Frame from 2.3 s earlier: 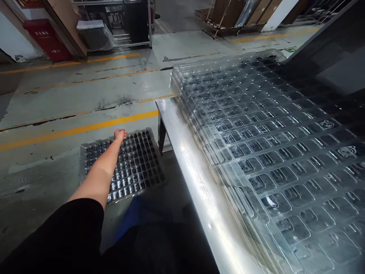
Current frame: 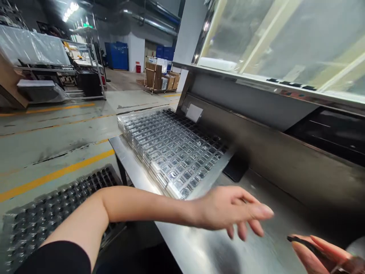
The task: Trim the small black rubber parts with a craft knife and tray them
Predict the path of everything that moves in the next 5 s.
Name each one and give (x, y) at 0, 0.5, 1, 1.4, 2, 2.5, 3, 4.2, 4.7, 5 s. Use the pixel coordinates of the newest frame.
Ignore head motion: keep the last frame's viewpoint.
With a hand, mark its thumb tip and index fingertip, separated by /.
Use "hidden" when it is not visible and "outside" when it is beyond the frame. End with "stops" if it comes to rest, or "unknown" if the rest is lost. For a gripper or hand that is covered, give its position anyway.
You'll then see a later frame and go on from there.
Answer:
craft knife with cream handle: hidden hidden (308, 269) (316, 271) (325, 265) (317, 263) (316, 265) (302, 260) stops
small black rubber part: hidden hidden hidden (290, 247) (290, 252) (287, 256) (278, 233) (280, 228) stops
left hand: (282, 220)/(265, 215) (315, 265)/(288, 244) (303, 256)/(278, 242) (300, 252)/(280, 241) (292, 252)/(287, 244) (291, 256)/(289, 251) (283, 237)/(276, 229) (286, 232)/(278, 222) (286, 231)/(279, 222) (285, 231)/(281, 223)

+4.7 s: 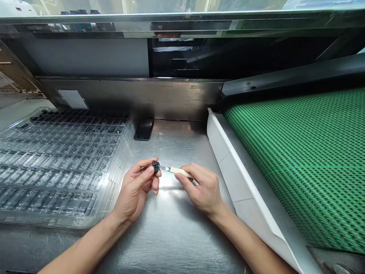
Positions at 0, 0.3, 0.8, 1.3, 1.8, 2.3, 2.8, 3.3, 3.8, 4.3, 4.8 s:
craft knife with cream handle: (177, 171) (176, 173) (176, 173) (181, 165) (167, 195) (163, 196) (165, 209) (174, 188) (171, 192) (170, 191) (187, 174)
small black rubber part: (156, 166) (156, 166) (156, 166) (154, 164) (168, 176) (169, 177) (162, 174) hidden hidden hidden hidden
small black rubber part: hidden hidden hidden hidden hidden hidden (162, 189) (170, 175) (170, 177) (166, 174) (166, 176)
left hand: (154, 167)/(156, 161) (155, 167)/(157, 160) (154, 167)/(156, 161) (153, 165)/(154, 160) (167, 178)/(167, 174) (167, 178)/(168, 176) (160, 172)/(160, 170) (167, 176)/(171, 177) (169, 177)/(172, 175) (165, 173)/(169, 169) (164, 173)/(170, 176)
right hand: (177, 172)/(179, 177) (177, 172)/(179, 177) (178, 172)/(179, 177) (182, 167)/(181, 172) (174, 187)/(167, 182) (179, 189)/(167, 185) (175, 188)/(167, 193) (178, 178)/(175, 182) (176, 181)/(173, 185) (177, 183)/(171, 178) (178, 175)/(176, 169)

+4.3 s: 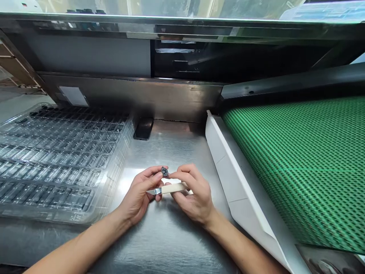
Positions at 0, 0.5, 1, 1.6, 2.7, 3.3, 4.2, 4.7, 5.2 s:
craft knife with cream handle: (168, 189) (185, 173) (180, 173) (180, 164) (175, 171) (175, 171) (174, 174) (179, 175) (183, 171)
small black rubber part: (165, 172) (164, 174) (167, 175) (169, 176) (156, 164) (157, 165) (157, 165) (166, 178) hidden
left hand: (164, 171)/(167, 168) (163, 171)/(168, 175) (163, 170)/(167, 173) (168, 177)/(172, 171) (156, 166)/(158, 159) (156, 167)/(158, 161) (157, 167)/(160, 161) (163, 175)/(168, 176) (166, 175)/(166, 182)
right hand: (175, 181)/(169, 176) (176, 173)/(175, 167) (170, 176)/(171, 175) (172, 173)/(172, 177) (176, 169)/(177, 180) (178, 170)/(178, 179) (177, 171)/(179, 179) (171, 177)/(174, 180) (178, 173)/(176, 179)

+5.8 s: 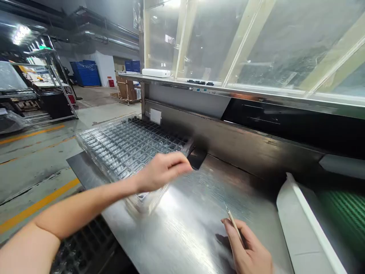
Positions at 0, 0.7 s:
left hand: (189, 163)/(186, 168) (154, 132)/(152, 130)

